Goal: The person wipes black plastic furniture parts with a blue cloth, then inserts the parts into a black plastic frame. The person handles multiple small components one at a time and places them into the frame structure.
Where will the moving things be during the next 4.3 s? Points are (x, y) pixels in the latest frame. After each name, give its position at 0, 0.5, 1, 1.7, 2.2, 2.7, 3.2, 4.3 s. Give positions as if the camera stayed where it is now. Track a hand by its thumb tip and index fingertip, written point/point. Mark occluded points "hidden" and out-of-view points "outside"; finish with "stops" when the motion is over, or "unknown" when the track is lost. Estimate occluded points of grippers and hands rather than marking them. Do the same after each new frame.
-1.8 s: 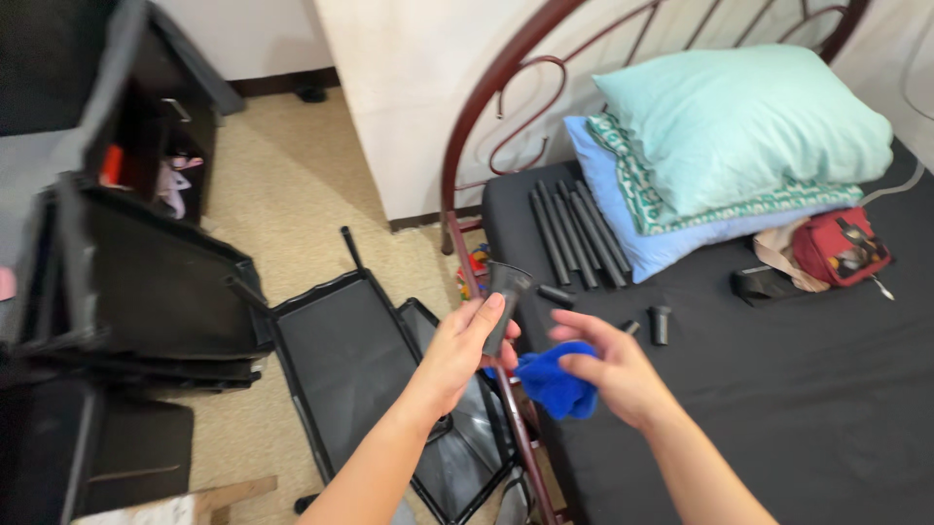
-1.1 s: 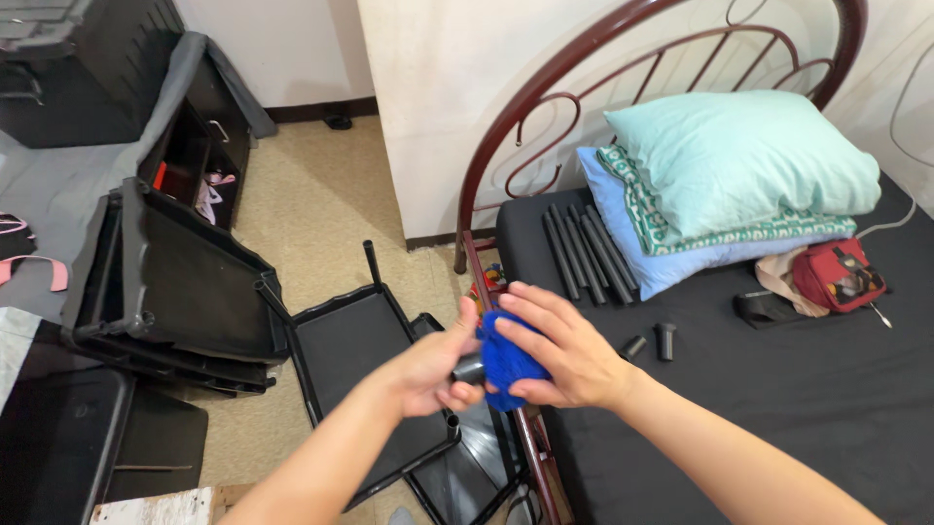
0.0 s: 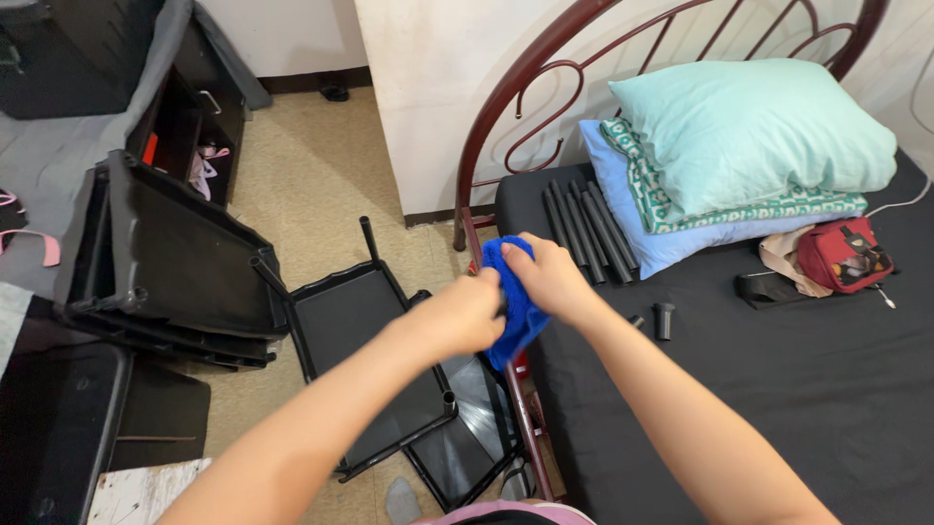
blue cloth: (514, 303) (606, 256) (495, 287) (513, 283) (475, 211) (557, 336) (424, 241) (602, 396)
short flared black plastic leg: (499, 303) (468, 282) (475, 299) (448, 237) (439, 249) (432, 260) hidden (532, 316)
left hand: (505, 324)/(492, 291) (472, 281)/(476, 297) (474, 256)/(485, 307) (417, 209)/(451, 248) (470, 245)/(488, 255) (412, 238)/(439, 263) (445, 255)/(469, 263) (531, 304)/(530, 313)
right hand: (510, 245)/(508, 250) (626, 225)/(608, 229) (497, 276)/(487, 243) (537, 298)/(526, 284) (470, 256)/(479, 214) (551, 291)/(549, 295) (448, 267)/(434, 240) (600, 358)/(603, 358)

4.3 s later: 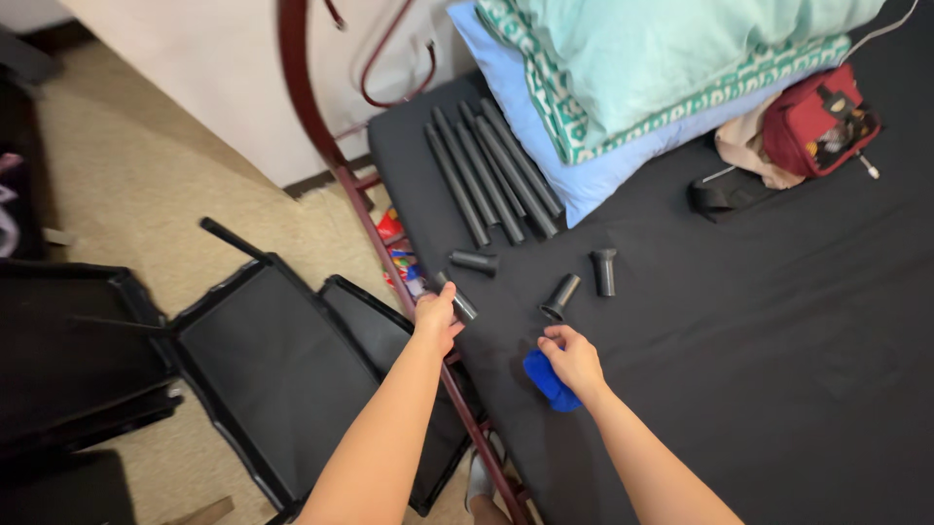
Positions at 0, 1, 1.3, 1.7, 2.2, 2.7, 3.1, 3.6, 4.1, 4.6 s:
blue cloth: (549, 381) (539, 351) (498, 352) (498, 387) (242, 398) (211, 407) (370, 331) outside (262, 496) (262, 449)
short flared black plastic leg: (455, 298) (457, 263) (474, 266) stops
short flared black plastic leg: (560, 296) (537, 271) (489, 268) (400, 327) (329, 396) (230, 492) outside outside hidden hidden
left hand: (452, 283)/(455, 290) (468, 282)/(423, 266) (495, 279)/(499, 295) (401, 306)/(419, 302) (275, 377)/(321, 349) (215, 403)/(277, 383) (198, 451)/(209, 427) (168, 444)/(218, 443) (83, 470)/(122, 457) (125, 442)/(163, 423)
right hand: (541, 338)/(547, 330) (524, 304)/(526, 280) (491, 322)/(487, 296) (524, 314)/(530, 290) (265, 395)/(249, 343) (228, 410)/(217, 365) (348, 305)/(358, 280) outside (220, 508)/(215, 458) (257, 472)/(259, 418)

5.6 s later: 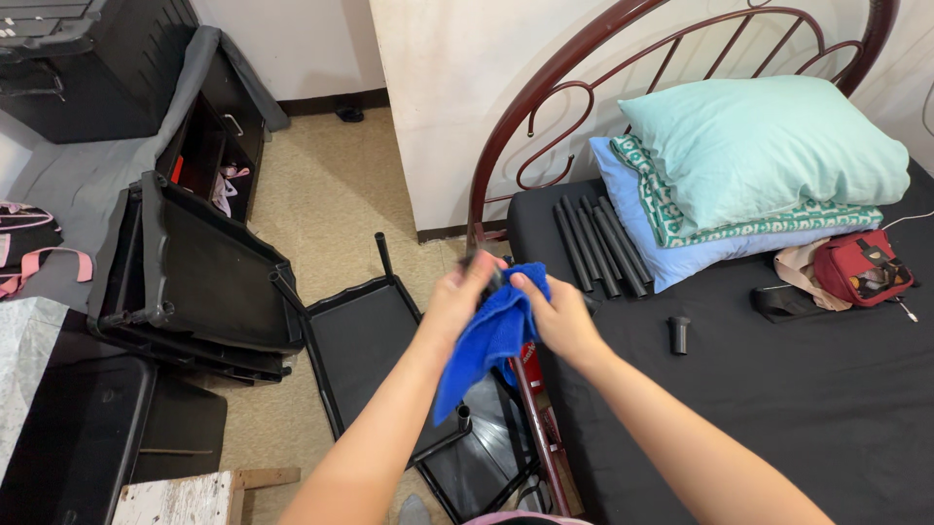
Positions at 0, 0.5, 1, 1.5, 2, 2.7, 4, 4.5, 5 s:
blue cloth: (489, 335) (515, 301) (524, 311) (523, 291) (574, 283) (505, 296) (495, 300) (479, 301) (494, 292)
short flared black plastic leg: (470, 267) (485, 327) (476, 334) (508, 317) (528, 316) (490, 253) (482, 250) (457, 252) (462, 316)
left hand: (482, 255)/(495, 263) (492, 275)/(512, 311) (503, 343)/(492, 348) (515, 328)/(496, 299) (527, 305)/(525, 329) (478, 254)/(491, 249) (466, 246)/(492, 258) (443, 251)/(475, 256) (474, 285)/(488, 303)
right hand: (522, 282)/(514, 290) (509, 310)/(495, 271) (503, 302)/(497, 282) (504, 276)/(507, 265) (576, 258)/(569, 251) (509, 294)/(513, 266) (497, 290)/(497, 268) (484, 311)/(484, 287) (496, 323)/(484, 283)

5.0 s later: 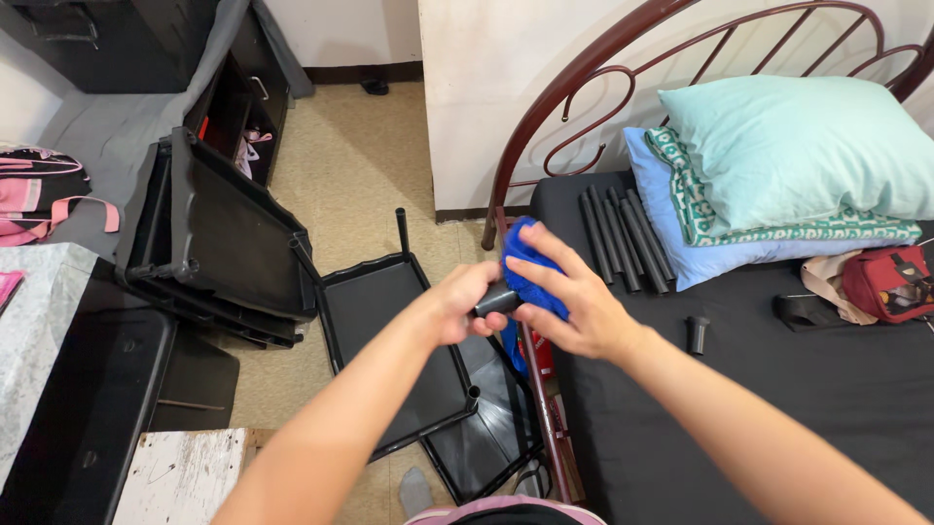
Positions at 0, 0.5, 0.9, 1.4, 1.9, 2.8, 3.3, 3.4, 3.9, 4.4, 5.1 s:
blue cloth: (531, 277) (551, 314) (584, 327) (624, 359) (697, 390) (675, 378) (636, 366) (627, 363) (533, 273) (509, 378) (511, 338)
short flared black plastic leg: (498, 299) (521, 298) (544, 318) (621, 313) (610, 297) (719, 368) stops
short flared black plastic leg: (698, 334) (698, 334) (698, 334) (698, 334) (698, 334) (692, 323) (607, 319) (585, 315) hidden hidden hidden
left hand: (506, 269)/(518, 289) (527, 328)/(515, 315) (545, 357)/(541, 358) (596, 322)/(596, 310) (597, 326)/(575, 319) (585, 350)/(564, 335) (597, 292)/(579, 297) (579, 277)/(568, 296) (484, 268)/(496, 291) (479, 283)/(478, 280) (498, 228)/(495, 234)
right hand: (530, 308)/(522, 267) (527, 267)/(527, 271) (566, 317)/(571, 293) (616, 286)/(604, 307) (710, 355)/(701, 370) (674, 346)/(678, 346) (623, 355)/(616, 343) (618, 350)/(610, 335) (543, 300)/(542, 264) (482, 352)/(462, 326) (495, 311)/(492, 288)

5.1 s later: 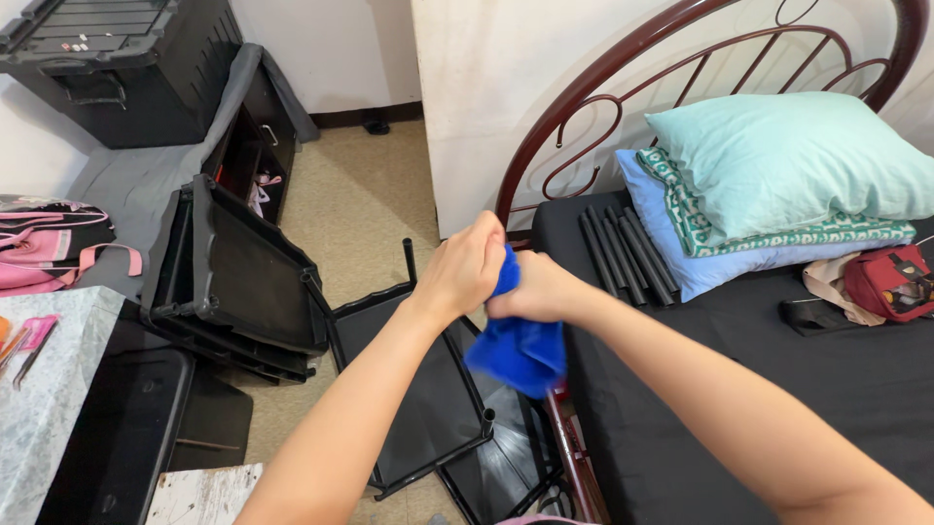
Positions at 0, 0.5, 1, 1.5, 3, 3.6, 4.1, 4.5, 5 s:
blue cloth: (517, 338) (545, 315) (520, 293) (550, 338) (564, 335) (573, 318) (570, 269) (552, 339) (560, 339)
short flared black plastic leg: hidden (474, 260) hidden hidden hidden hidden (516, 299) (529, 308) (523, 320)
left hand: (497, 234)/(495, 240) (442, 231)/(446, 248) (498, 233)/(503, 261) (509, 233)/(512, 243) (518, 319)/(512, 301) (534, 341)/(526, 320) (513, 315)/(514, 321) (541, 335)/(526, 335) (528, 341)/(510, 343)
right hand: (499, 314)/(496, 293) (583, 332)/(549, 307) (519, 309)/(518, 245) (511, 311)/(519, 289) (526, 270)/(528, 269) (544, 254)/(553, 258) (587, 249)/(572, 233) (544, 281)/(539, 276) (548, 316)/(540, 297)

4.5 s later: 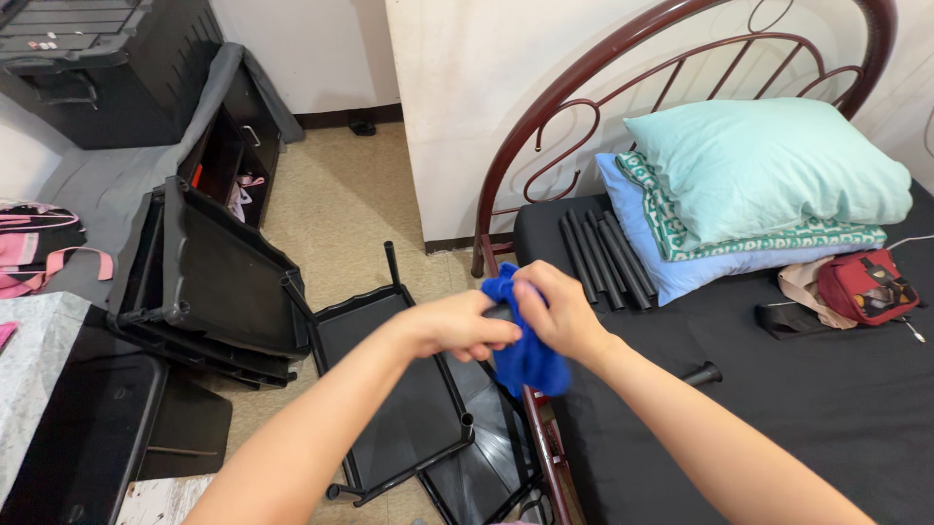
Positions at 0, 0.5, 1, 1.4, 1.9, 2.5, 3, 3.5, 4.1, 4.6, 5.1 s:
blue cloth: (525, 343) (534, 343) (580, 260) (510, 277) (508, 303) (525, 281) (558, 284) (590, 275) (574, 315) (594, 278) (485, 274)
short flared black plastic leg: (499, 312) (494, 324) (483, 287) (482, 249) (489, 262) (503, 259) (531, 270) (568, 267) (548, 268) (512, 292) (453, 244)
left hand: (514, 338)/(500, 338) (502, 345)/(485, 346) (478, 282)/(486, 267) (473, 257)/(498, 257) (472, 263)/(496, 268) (500, 261)/(523, 262) (518, 264)/(547, 270) (564, 266)/(580, 271) (550, 258)/(558, 264) (503, 298)/(512, 277) (461, 226)/(466, 238)
right hand: (517, 285)/(513, 279) (521, 319)/(514, 301) (607, 239)/(607, 236) (507, 305)/(507, 280) (504, 329)/(499, 308) (527, 311)/(526, 287) (560, 327)/(559, 300) (587, 302)/(588, 284) (569, 334)/(559, 316) (600, 286)/(607, 276) (467, 297)/(473, 307)

